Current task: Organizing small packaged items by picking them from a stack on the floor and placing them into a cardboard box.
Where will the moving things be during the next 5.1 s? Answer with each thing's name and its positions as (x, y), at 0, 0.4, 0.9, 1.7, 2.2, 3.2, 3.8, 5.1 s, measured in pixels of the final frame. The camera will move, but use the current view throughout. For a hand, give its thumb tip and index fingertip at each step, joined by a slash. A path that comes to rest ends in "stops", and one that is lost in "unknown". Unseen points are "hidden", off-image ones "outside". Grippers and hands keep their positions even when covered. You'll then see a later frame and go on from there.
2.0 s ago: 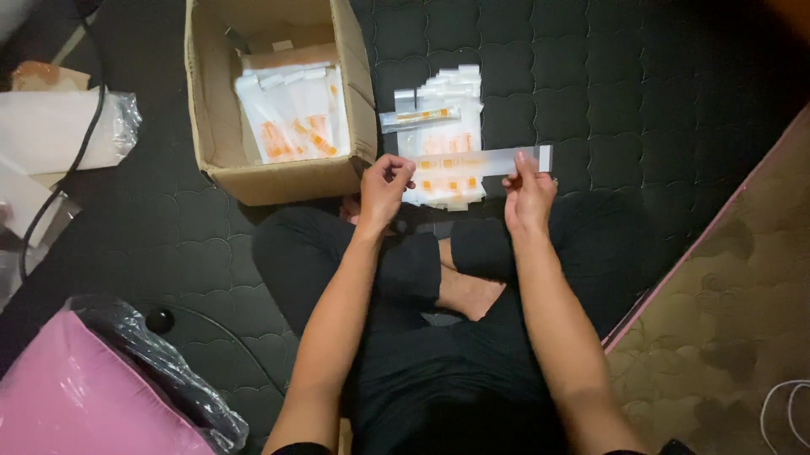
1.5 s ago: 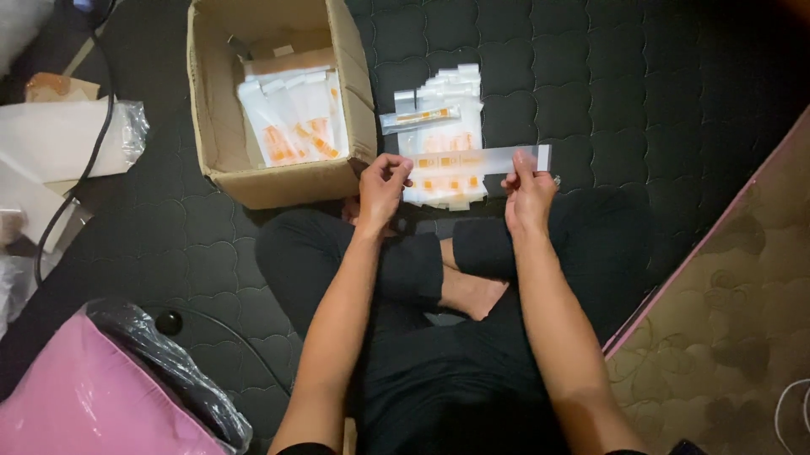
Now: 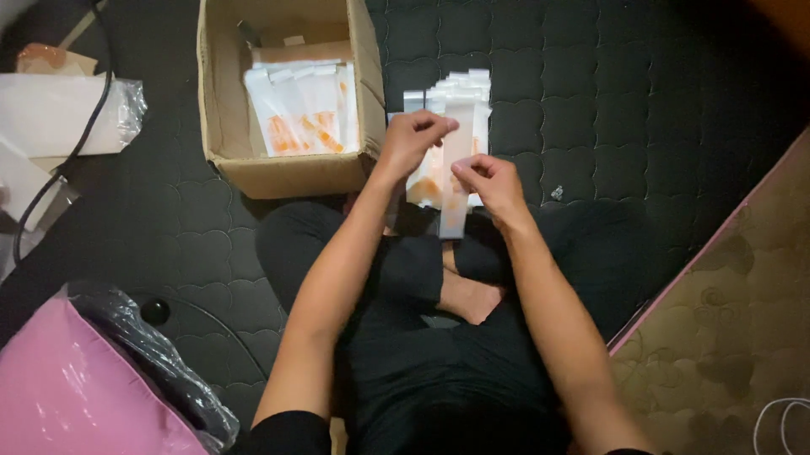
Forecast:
left hand: (454, 124)/(452, 129) (439, 113)/(438, 117) (441, 116)/(441, 118) (445, 117)/(445, 118) (459, 134)/(454, 124) (462, 120)/(452, 133) (469, 128)/(452, 148) (466, 130)/(461, 139)
right hand: (452, 169)/(455, 168) (447, 229)/(449, 227) (448, 231)/(451, 228) (450, 231)/(453, 228) (438, 158)/(454, 132) (438, 214)/(438, 225) (456, 233)/(444, 231) (466, 185)/(467, 178)

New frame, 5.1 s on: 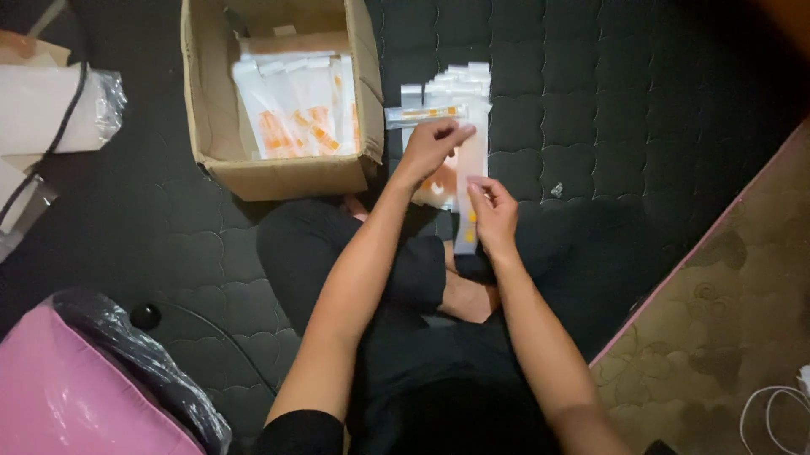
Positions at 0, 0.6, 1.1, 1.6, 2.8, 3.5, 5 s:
translucent plastic sleeve with orange print: (472, 178) (486, 181) (470, 153) (455, 145) hidden hidden hidden
narrow shiny plastic packet with orange print: (424, 115) (411, 112) (397, 67) (423, 84) (422, 117) stops
left hand: (471, 128)/(466, 137) (426, 125)/(427, 120) (440, 95)/(427, 80) (437, 111)/(433, 92) (253, 42)/(254, 32) (279, 84)/(284, 78) (328, 95)/(324, 90)
right hand: (470, 185)/(471, 177) (497, 177)/(497, 168) (463, 150)/(469, 144) (445, 139)/(461, 145) (282, 73)/(278, 59) (327, 105)/(338, 74) (354, 151)/(354, 146)

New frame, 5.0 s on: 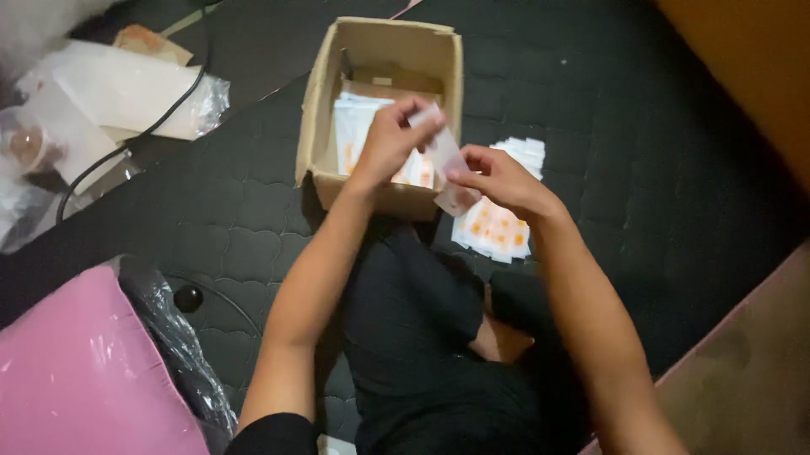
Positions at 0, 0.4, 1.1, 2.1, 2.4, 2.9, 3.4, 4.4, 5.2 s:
translucent plastic sleeve with orange print: (445, 157) (529, 239) (522, 229) (510, 226) (514, 225) (530, 241) (514, 236) (500, 232) (550, 227)
left hand: (442, 123)/(439, 118) (517, 212)/(508, 210) (480, 204)/(477, 203) (463, 206)/(462, 205) (468, 219)/(469, 215) (508, 235)/(504, 222) (531, 191)/(529, 189) (519, 174)/(515, 174) (513, 175)/(510, 175)
right hand: (453, 174)/(452, 170) (513, 227)/(516, 222) (577, 251)/(575, 242) (565, 239)/(565, 234) (571, 228)/(573, 224) (545, 206)/(545, 197) (516, 223)/(518, 220) (485, 287)/(484, 280) (576, 279)/(577, 274)

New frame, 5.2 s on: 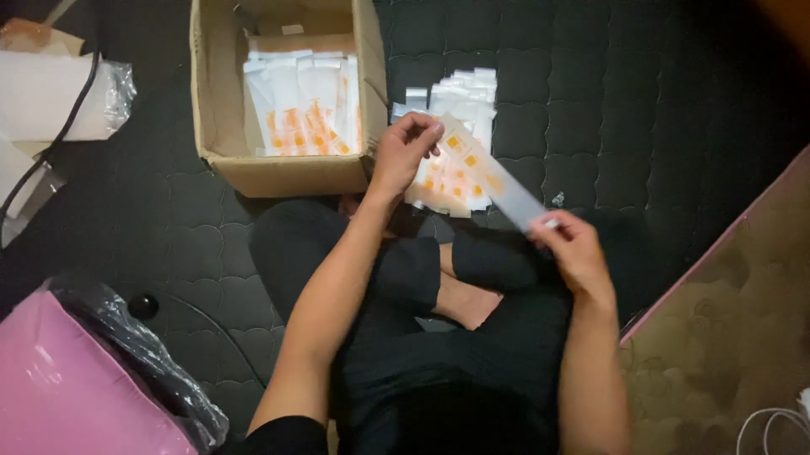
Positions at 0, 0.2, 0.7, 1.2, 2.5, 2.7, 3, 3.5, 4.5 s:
translucent plastic sleeve with orange print: (495, 178) (504, 183) (463, 181) (487, 169) (484, 169) (485, 169) (510, 179) (469, 176) (448, 186)
left hand: (441, 128)/(439, 128) (433, 158)/(432, 157) (435, 177)/(435, 175) (412, 171)/(410, 169) (413, 167)/(410, 165) (412, 168)/(412, 166) (450, 219)/(447, 215) (469, 158)/(468, 157) (451, 133)/(450, 134)
right hand: (532, 228)/(533, 223) (557, 204)/(561, 202) (440, 178)/(442, 182) (521, 171)/(524, 178) (525, 174)/(529, 176) (526, 173)/(529, 175) (550, 148)/(549, 150) (463, 172)/(467, 170) (445, 246)/(446, 238)

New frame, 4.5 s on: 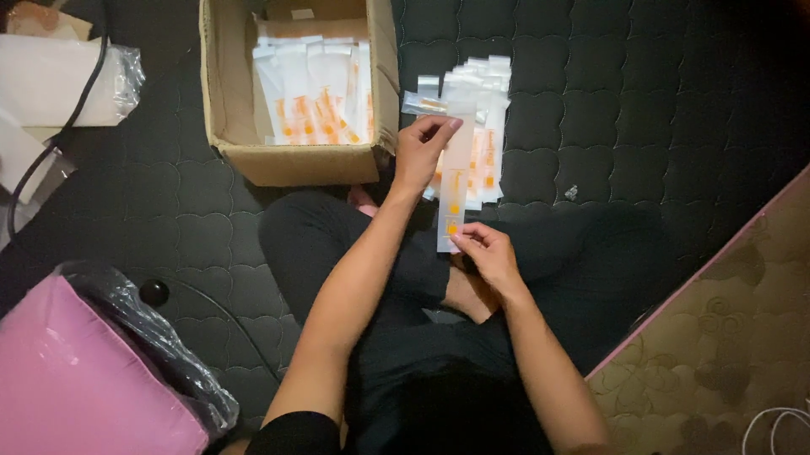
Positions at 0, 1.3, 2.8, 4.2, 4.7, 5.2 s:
translucent plastic sleeve with orange print: (454, 178) (476, 192) (453, 194) (509, 166) (496, 170) (507, 162)
left hand: (458, 124)/(457, 124) (469, 169)/(463, 139) (468, 134)/(465, 137) (450, 155)/(448, 151) (450, 161)/(449, 157) (436, 151)/(435, 152)
right hand: (451, 239)/(452, 231) (485, 227)/(486, 227) (459, 250)/(443, 253) (554, 190)/(576, 177) (478, 166)/(479, 168) (544, 163)/(546, 172)

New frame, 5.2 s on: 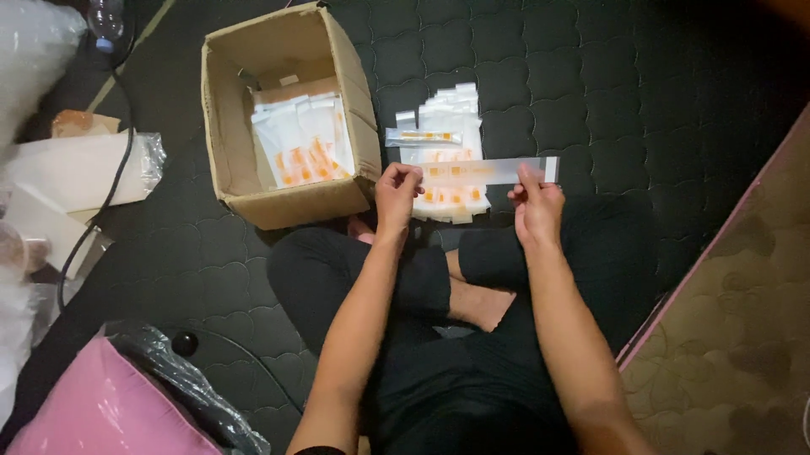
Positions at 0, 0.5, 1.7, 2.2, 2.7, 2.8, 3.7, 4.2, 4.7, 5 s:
translucent plastic sleeve with orange print: (487, 172) (484, 170) (488, 171) (449, 186) (446, 203) (447, 205) (447, 206) (447, 202) (487, 184) (495, 190)
left hand: (419, 173)/(419, 174) (416, 172)/(418, 173) (464, 203)/(471, 187) (447, 165)/(446, 167) (439, 159)/(439, 160) (443, 161)/(442, 161) (443, 163)/(442, 165) (437, 159)/(438, 161) (438, 167)/(435, 171) (451, 180)/(446, 183)
right hand: (523, 167)/(526, 175) (519, 166)/(522, 173) (493, 146)/(496, 145) (444, 196)/(447, 198) (454, 265)/(452, 263) (455, 266)/(453, 264) (454, 266)/(451, 264) (463, 259)/(462, 261) (556, 193)/(531, 199) (459, 180)/(457, 178)

